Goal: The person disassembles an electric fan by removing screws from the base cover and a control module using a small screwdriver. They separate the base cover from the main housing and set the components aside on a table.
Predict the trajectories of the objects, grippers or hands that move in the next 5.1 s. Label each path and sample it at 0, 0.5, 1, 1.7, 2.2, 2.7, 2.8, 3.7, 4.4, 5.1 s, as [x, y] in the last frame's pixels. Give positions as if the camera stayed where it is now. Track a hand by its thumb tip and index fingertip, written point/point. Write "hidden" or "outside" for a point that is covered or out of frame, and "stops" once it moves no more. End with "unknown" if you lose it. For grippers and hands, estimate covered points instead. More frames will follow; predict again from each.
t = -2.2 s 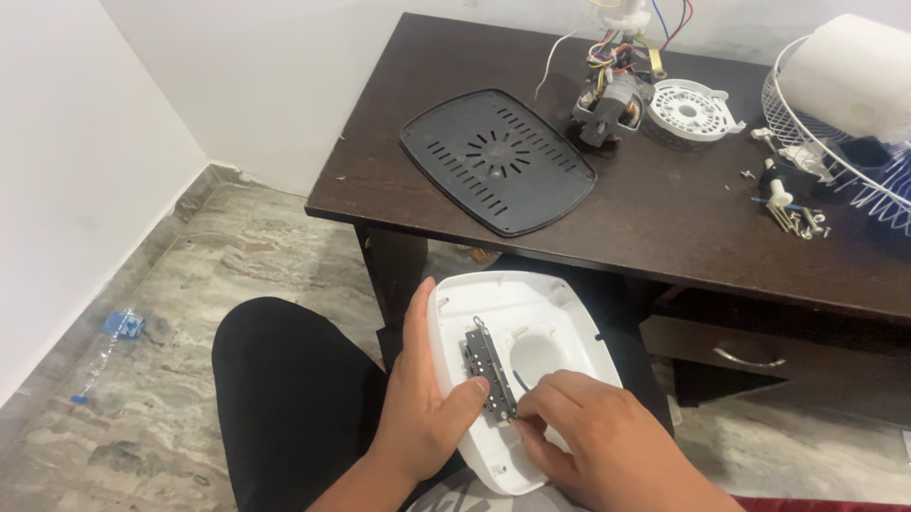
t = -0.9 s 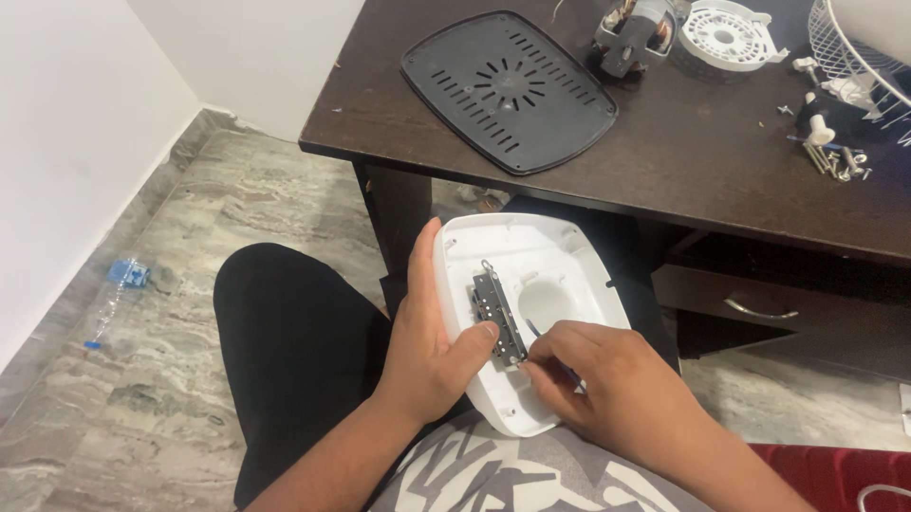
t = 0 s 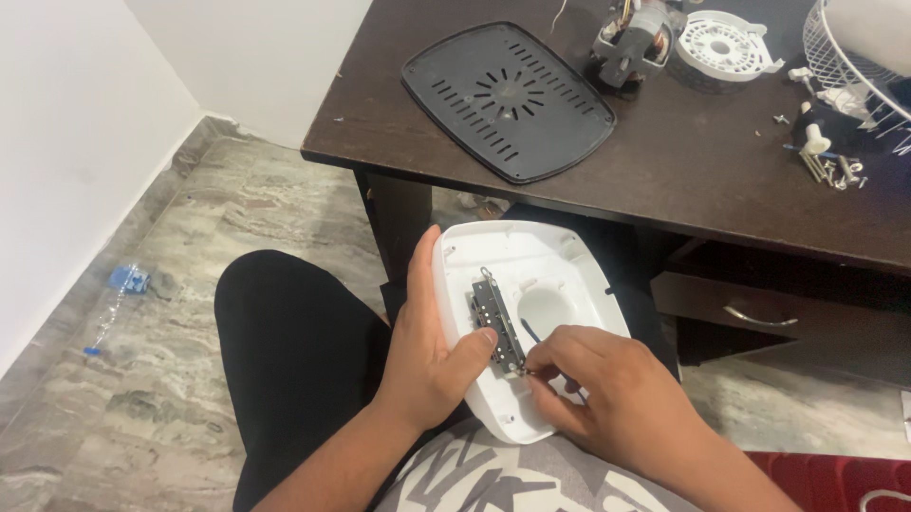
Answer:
white plastic fan base housing: [530, 327] [527, 319] [522, 307] [529, 316] [524, 339] [519, 347] [519, 347] [512, 347] [530, 351] [532, 341]
black switch module with blue buttons: [497, 326] [491, 321] [482, 320] [484, 324] [479, 337] [482, 343] [482, 343] [487, 339] [497, 345] [509, 339]
small blue screwdriver: [534, 334] [622, 298] [646, 124] [576, 194] [519, 252] [543, 254] [529, 258] [519, 260] [519, 269] [510, 276]
small silver screw: [522, 371] [571, 238] [614, 119] stops
left hand: [484, 338]/[436, 231] [475, 328]/[431, 228] [467, 332]/[425, 231] [456, 324]/[448, 233] [452, 335]/[439, 218] [440, 229]/[453, 237] [438, 204]/[446, 187] [467, 231]/[493, 200] [485, 243]/[473, 181] [481, 242]/[462, 178]
right hand: [530, 396]/[542, 374] [584, 296]/[593, 281] [620, 124]/[626, 116] [700, 114]/[689, 60] [533, 266]/[537, 262] [531, 263]/[531, 255] [521, 269]/[521, 256] [510, 270]/[532, 226] [510, 271]/[520, 212] [520, 258]/[513, 225]

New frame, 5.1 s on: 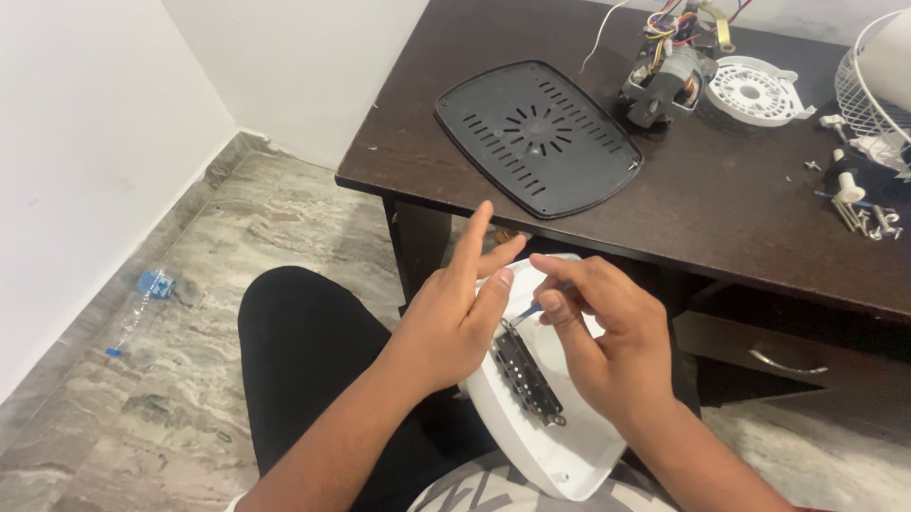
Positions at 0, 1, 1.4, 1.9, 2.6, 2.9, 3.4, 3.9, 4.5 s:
black switch module with blue buttons: [525, 374] [526, 385] [518, 380] stops
left hand: [502, 276]/[485, 211] [490, 315]/[514, 320] [495, 322]/[525, 318] [513, 325]/[517, 325] [509, 323]/[515, 326] [512, 322]/[527, 324] [512, 328]/[515, 331] [509, 328]/[511, 332] [510, 330]/[508, 328]
right hand: [540, 294]/[535, 261] [542, 333]/[512, 342] [530, 307]/[515, 317] [535, 296]/[515, 305] [530, 305]/[526, 293] [541, 309]/[527, 302] [527, 309]/[517, 306] [527, 300]/[537, 296] [525, 309]/[530, 297]

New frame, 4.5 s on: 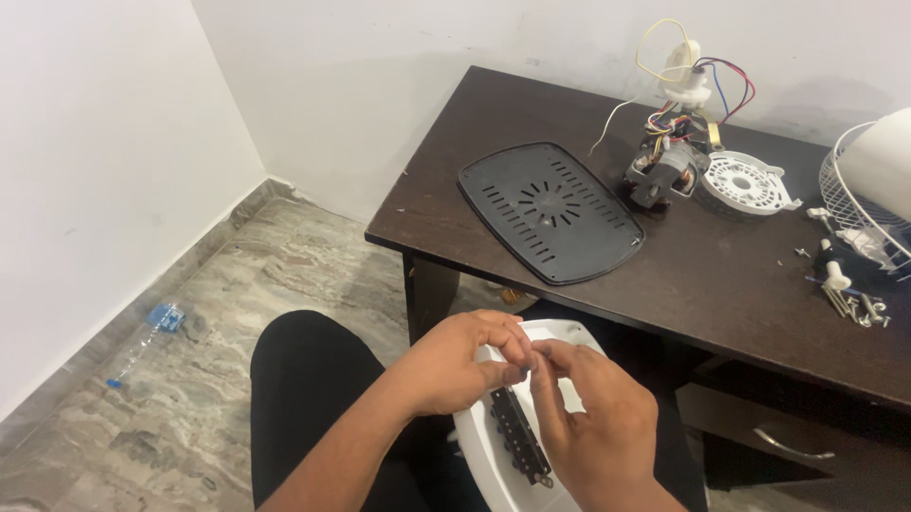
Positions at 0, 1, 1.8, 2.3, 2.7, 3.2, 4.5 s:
small blue screwdriver: hidden [533, 359] [538, 351] [517, 376] [511, 377] [518, 375] hidden
left hand: [517, 380]/[515, 378] [516, 379]/[516, 377] [512, 369]/[522, 372] [517, 359]/[529, 369] [519, 361]/[530, 371] [519, 358]/[536, 356] [514, 380]/[528, 379]
right hand: [533, 361]/[539, 351] [530, 369]/[523, 353] [528, 354]/[533, 335] [530, 357]/[535, 346] [528, 361]/[534, 353] [532, 348]/[544, 351] [543, 377]/[552, 379]

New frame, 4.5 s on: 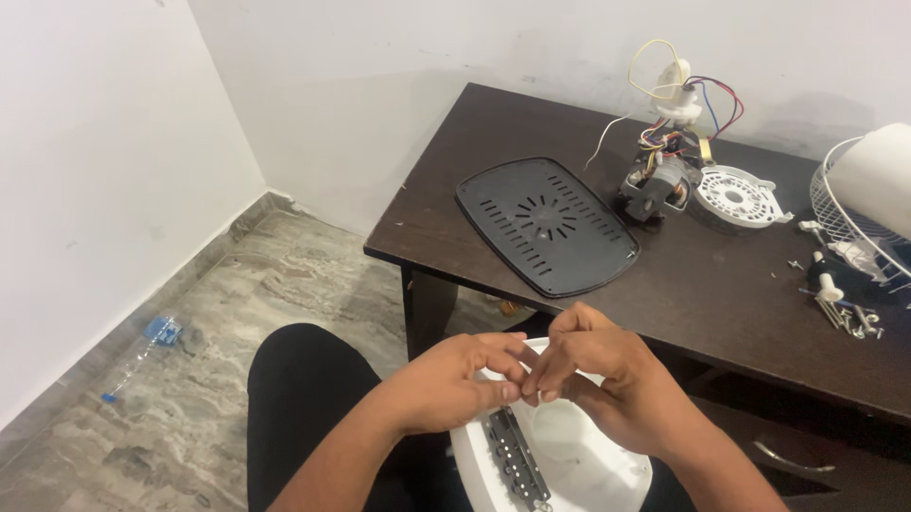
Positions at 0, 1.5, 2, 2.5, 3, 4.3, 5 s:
right hand: [541, 395]/[550, 397] [534, 380]/[519, 361] [526, 382]/[516, 373] [523, 372]/[523, 354] [520, 388]/[513, 378] [518, 381]/[519, 360] [520, 384]/[519, 361]

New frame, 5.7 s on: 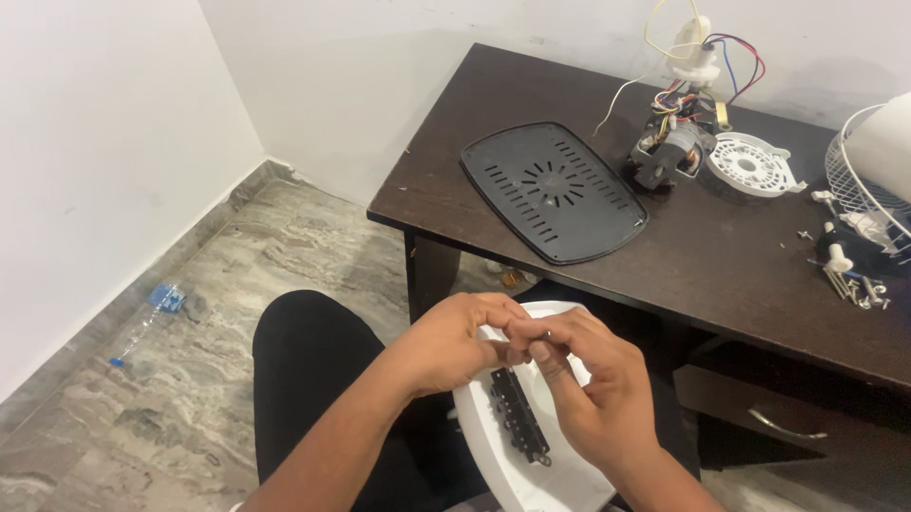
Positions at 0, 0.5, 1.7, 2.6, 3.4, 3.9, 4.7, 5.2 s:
small silver screw: hidden hidden hidden hidden hidden hidden [505, 357] [567, 295]
left hand: [510, 362]/[523, 360] [515, 354]/[530, 349] [517, 355]/[521, 358] [518, 353]/[527, 362] [519, 356]/[527, 360] [514, 352]/[526, 354] [514, 316]/[527, 289] [510, 317]/[517, 284]
right hand: [529, 346]/[516, 329] [534, 336]/[529, 318] [535, 339]/[530, 332] [545, 338]/[538, 334] [531, 336]/[525, 336] [537, 339]/[534, 334] [516, 358]/[518, 367] [540, 335]/[546, 333]

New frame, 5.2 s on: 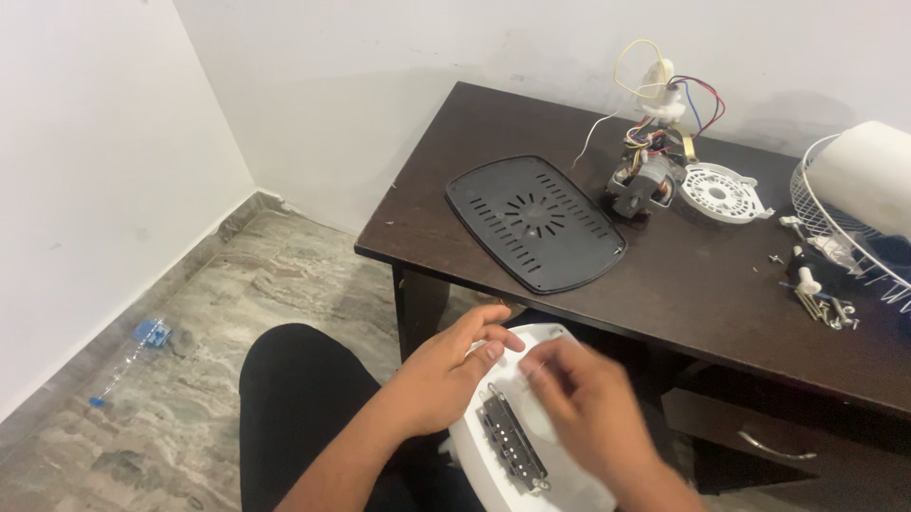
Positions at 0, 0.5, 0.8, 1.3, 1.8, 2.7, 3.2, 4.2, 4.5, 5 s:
white plastic fan base housing: [538, 424] [545, 406] [549, 396] [540, 410] [532, 405] [577, 421] [569, 416] [566, 435] [561, 419] [557, 429]
black switch module with blue buttons: [511, 441] [508, 431] [506, 420] [498, 432] [482, 431] [540, 445] [558, 437] [784, 338] [813, 276] [753, 274]
small silver screw: [551, 321] [605, 263] stops
left hand: [496, 345]/[503, 311] [500, 344]/[513, 324] [497, 337]/[510, 324] [481, 349]/[511, 348] [454, 337]/[480, 337] [527, 360]/[548, 358] [523, 350]/[542, 353] [518, 344]/[538, 343] [507, 338]/[528, 341] [517, 357]/[527, 348]
right hand: [526, 361]/[532, 359] [612, 259]/[617, 251] [665, 230]/[649, 224] [678, 256]/[689, 225] [676, 248]/[725, 206] [527, 469]/[538, 430] [560, 441]/[563, 381] [809, 319]/[772, 296] [825, 247]/[806, 239] [756, 251]/[755, 237]

